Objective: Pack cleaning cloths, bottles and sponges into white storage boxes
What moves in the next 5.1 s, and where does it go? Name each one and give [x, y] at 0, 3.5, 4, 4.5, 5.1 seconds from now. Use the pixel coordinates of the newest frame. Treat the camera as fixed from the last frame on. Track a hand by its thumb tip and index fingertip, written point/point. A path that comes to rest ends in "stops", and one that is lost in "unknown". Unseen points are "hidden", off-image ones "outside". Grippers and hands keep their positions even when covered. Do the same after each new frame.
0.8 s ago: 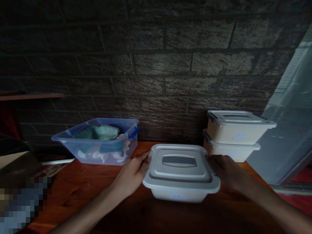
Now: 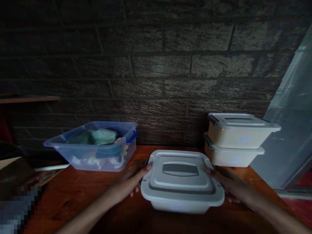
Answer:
right hand: [208, 169]/[210, 179] [207, 168]/[209, 177] [209, 164]/[208, 173] [207, 161]/[202, 167] [206, 160]/[202, 168]

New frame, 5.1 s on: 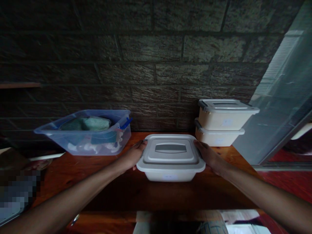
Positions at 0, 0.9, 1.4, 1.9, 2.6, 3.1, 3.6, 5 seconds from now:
white lid with grey handle: [171, 150] [170, 149] [190, 157] [213, 155] [226, 154] [232, 155] [233, 155] [235, 155]
white storage box with grey latches: [170, 168] [170, 167] [193, 177] [218, 176] [232, 173] [235, 172] [236, 174] [239, 173]
left hand: [148, 143]/[151, 147] [146, 146]/[147, 154] [170, 154]/[168, 165] [202, 151]/[195, 160] [214, 148]/[208, 156] [215, 149]/[211, 155] [210, 148]/[210, 159] [219, 151]/[211, 163]
right hand: [194, 140]/[190, 148] [196, 144]/[197, 154] [223, 150]/[222, 159] [257, 151]/[250, 156] [271, 150]/[265, 155] stops

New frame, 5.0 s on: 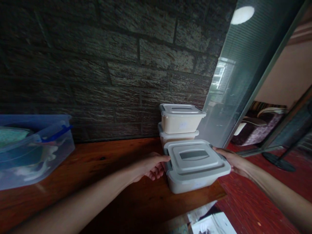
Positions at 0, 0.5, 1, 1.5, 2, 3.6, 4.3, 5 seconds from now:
white lid with grey handle: [182, 109] [182, 109] [182, 109] [182, 109] [182, 109] [101, 136] [98, 143] [107, 152]
white storage box with grey latches: [181, 122] [181, 122] [181, 122] [181, 122] [181, 122] [102, 160] [98, 166] [106, 176]
left hand: [173, 157]/[167, 171] [173, 157]/[167, 171] [174, 156]/[165, 170] [155, 131]/[152, 143] [161, 104]/[160, 115] [57, 134]/[53, 144] [56, 146]/[58, 150] [71, 155]/[73, 157]

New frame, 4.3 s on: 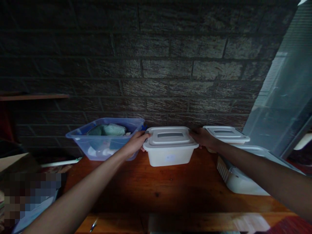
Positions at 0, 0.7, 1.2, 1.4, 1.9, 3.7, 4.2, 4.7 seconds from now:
white lid with grey handle: [170, 136] [171, 144] [171, 142] [172, 142] [171, 144] [170, 146] stops
white storage box with grey latches: [170, 152] [171, 161] [171, 158] [171, 158] [171, 159] [170, 163] stops
left hand: [152, 135]/[151, 138] [154, 142]/[154, 144] [155, 140]/[154, 142] [153, 141]/[153, 136] [152, 143]/[153, 136] [150, 145]/[150, 145] [149, 145]/[149, 150] unknown
right hand: [188, 135]/[190, 138] [189, 145]/[191, 145] [189, 137]/[187, 139] [191, 140]/[189, 141] [189, 143]/[188, 140] [191, 144]/[190, 146] unknown

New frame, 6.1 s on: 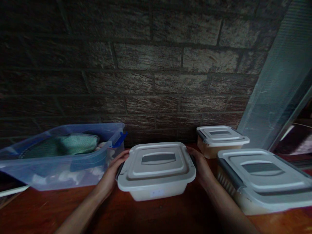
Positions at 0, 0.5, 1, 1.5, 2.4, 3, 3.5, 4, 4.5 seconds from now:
white lid with grey handle: [158, 161] [158, 160] [160, 160] [160, 160] [159, 158] [157, 160] [151, 157] [159, 152] [188, 134]
white storage box with grey latches: [158, 184] [158, 185] [157, 186] [156, 186] [161, 204] stops
left hand: [129, 157]/[131, 152] [129, 156]/[132, 151] [129, 156]/[132, 151] [130, 157]/[133, 152] [129, 154]/[132, 149] [125, 150]/[128, 156] [110, 147]/[112, 155] [111, 141]/[110, 150] [122, 135]/[133, 135]

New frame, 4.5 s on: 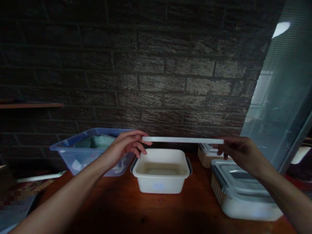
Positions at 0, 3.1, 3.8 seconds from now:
white lid with grey handle: [183, 140] [249, 168] [249, 174]
left hand: [143, 136]/[148, 138] [206, 182]/[206, 166] [234, 199]/[233, 184]
right hand: [215, 145]/[212, 143] [277, 161]/[273, 162] [280, 176]/[273, 175]

